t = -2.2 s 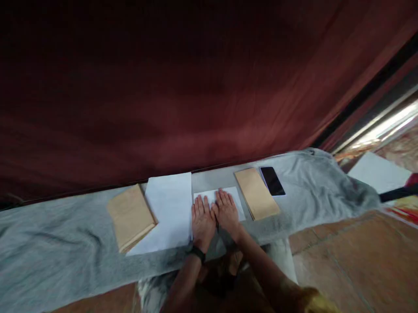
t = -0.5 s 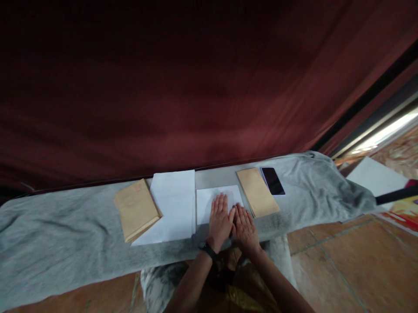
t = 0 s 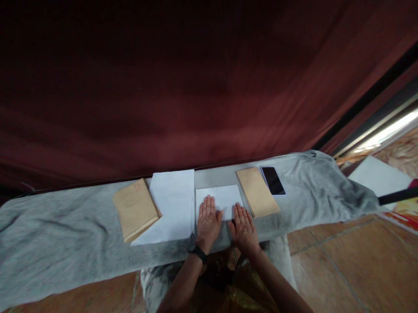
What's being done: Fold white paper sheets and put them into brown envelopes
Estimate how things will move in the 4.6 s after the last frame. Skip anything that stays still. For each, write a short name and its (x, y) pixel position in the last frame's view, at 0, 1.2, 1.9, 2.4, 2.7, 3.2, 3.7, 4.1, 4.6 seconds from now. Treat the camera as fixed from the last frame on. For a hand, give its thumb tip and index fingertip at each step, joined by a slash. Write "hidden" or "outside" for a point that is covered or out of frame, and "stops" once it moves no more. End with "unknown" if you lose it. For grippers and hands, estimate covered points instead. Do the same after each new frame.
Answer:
left hand: (220, 212)/(213, 198) (215, 218)/(206, 204) (227, 207)/(220, 194) (205, 195)/(206, 188) (204, 194)/(206, 193) (206, 185)/(207, 189) (210, 210)/(202, 195) (209, 208)/(201, 189) (211, 210)/(208, 196)
right hand: (230, 223)/(235, 207) (227, 198)/(232, 187) (229, 221)/(229, 207) (228, 221)/(230, 206) (228, 222)/(229, 207) (226, 222)/(222, 202) (231, 211)/(223, 212) (236, 222)/(229, 224) (229, 219)/(230, 203)

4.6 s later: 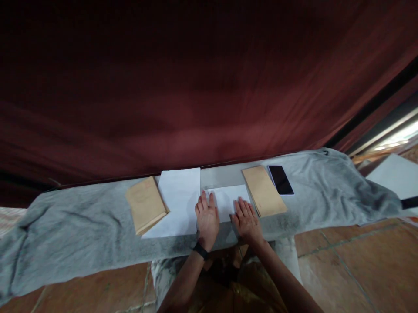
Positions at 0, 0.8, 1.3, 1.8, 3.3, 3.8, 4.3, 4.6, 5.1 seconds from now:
left hand: (216, 208)/(213, 194) (222, 208)/(218, 194) (222, 206)/(217, 194) (232, 200)/(224, 189) (218, 210)/(211, 199) (225, 224)/(226, 209) (219, 230)/(213, 213) (237, 215)/(231, 202) (222, 205)/(218, 193)
right hand: (235, 217)/(235, 202) (228, 207)/(225, 194) (232, 200)/(234, 188) (235, 201)/(235, 188) (232, 202)/(236, 190) (227, 215)/(226, 202) (237, 227)/(240, 211) stops

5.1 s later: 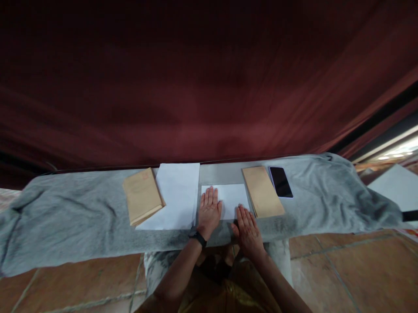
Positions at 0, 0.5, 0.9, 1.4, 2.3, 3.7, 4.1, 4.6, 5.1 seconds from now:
left hand: (219, 203)/(216, 190) (219, 204)/(220, 191) (219, 204)/(220, 191) (225, 205)/(225, 193) (219, 209)/(216, 195) (229, 217)/(225, 202) (228, 217)/(226, 202) (223, 214)/(217, 199) (231, 207)/(225, 194)
right hand: (234, 225)/(237, 208) (224, 199)/(222, 189) (224, 204)/(222, 193) (229, 226)/(225, 214) (229, 225)/(224, 212) (231, 198)/(237, 187) (226, 209)/(224, 197) (230, 213)/(233, 198) (234, 213)/(235, 198)

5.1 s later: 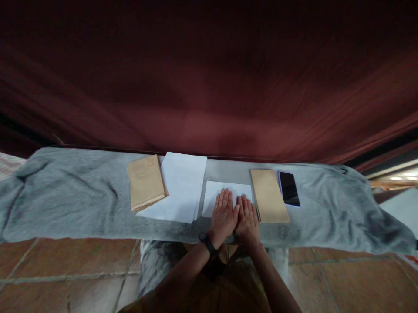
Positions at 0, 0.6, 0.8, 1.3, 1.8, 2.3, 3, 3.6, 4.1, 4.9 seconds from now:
left hand: (235, 207)/(230, 193) (225, 199)/(217, 185) (224, 200)/(216, 186) (221, 200)/(220, 186) (221, 198)/(214, 186) (232, 197)/(226, 185) (222, 202)/(216, 188) (222, 205)/(217, 191) (215, 229)/(218, 214) (216, 208)/(217, 206)
right hand: (237, 214)/(240, 199) (233, 212)/(240, 198) (234, 213)/(240, 198) (227, 198)/(228, 187) (232, 198)/(239, 186) (235, 199)/(240, 186) (232, 199)/(237, 187) (233, 214)/(238, 200) stops

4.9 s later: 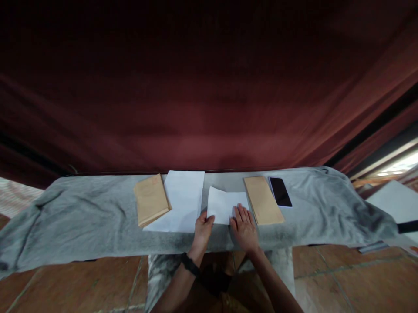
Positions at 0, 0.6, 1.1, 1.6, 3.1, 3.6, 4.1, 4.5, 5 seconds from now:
folded white paper sheet: (227, 207) (231, 216) (227, 212) stops
left hand: (215, 215)/(217, 214) (214, 241)/(224, 232) (214, 238)/(223, 231) (234, 233)/(235, 216) (222, 209)/(217, 197) (230, 228)/(229, 212) (229, 231)/(224, 214) (225, 231)/(222, 214) (223, 230)/(217, 214)
right hand: (233, 221)/(235, 208) (250, 214)/(240, 211) (243, 209)/(243, 200) (235, 229)/(230, 214) (228, 224)/(230, 210) (234, 228)/(236, 212) (244, 243)/(240, 226) (230, 236)/(230, 219) (233, 236)/(234, 219)

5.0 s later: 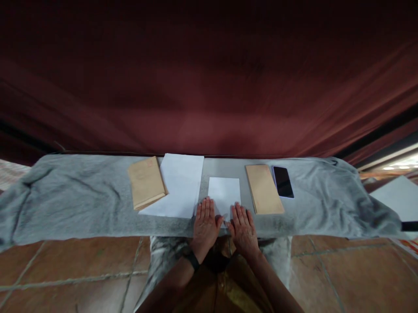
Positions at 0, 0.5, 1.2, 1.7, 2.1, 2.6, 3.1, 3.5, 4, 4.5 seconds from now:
left hand: (219, 217)/(214, 201) (223, 210)/(218, 195) (227, 189)/(228, 179) (227, 227)/(231, 210) (225, 240)/(228, 227) (225, 240)/(233, 223) (225, 235)/(232, 221) (224, 227)/(224, 207) (231, 219)/(231, 202) (221, 231)/(222, 215)
right hand: (229, 223)/(232, 207) (230, 224)/(232, 208) (229, 223)/(231, 208) (230, 225)/(231, 209) (225, 214)/(218, 205) (222, 190)/(220, 180) (231, 213)/(228, 200) (234, 228)/(232, 212) stops

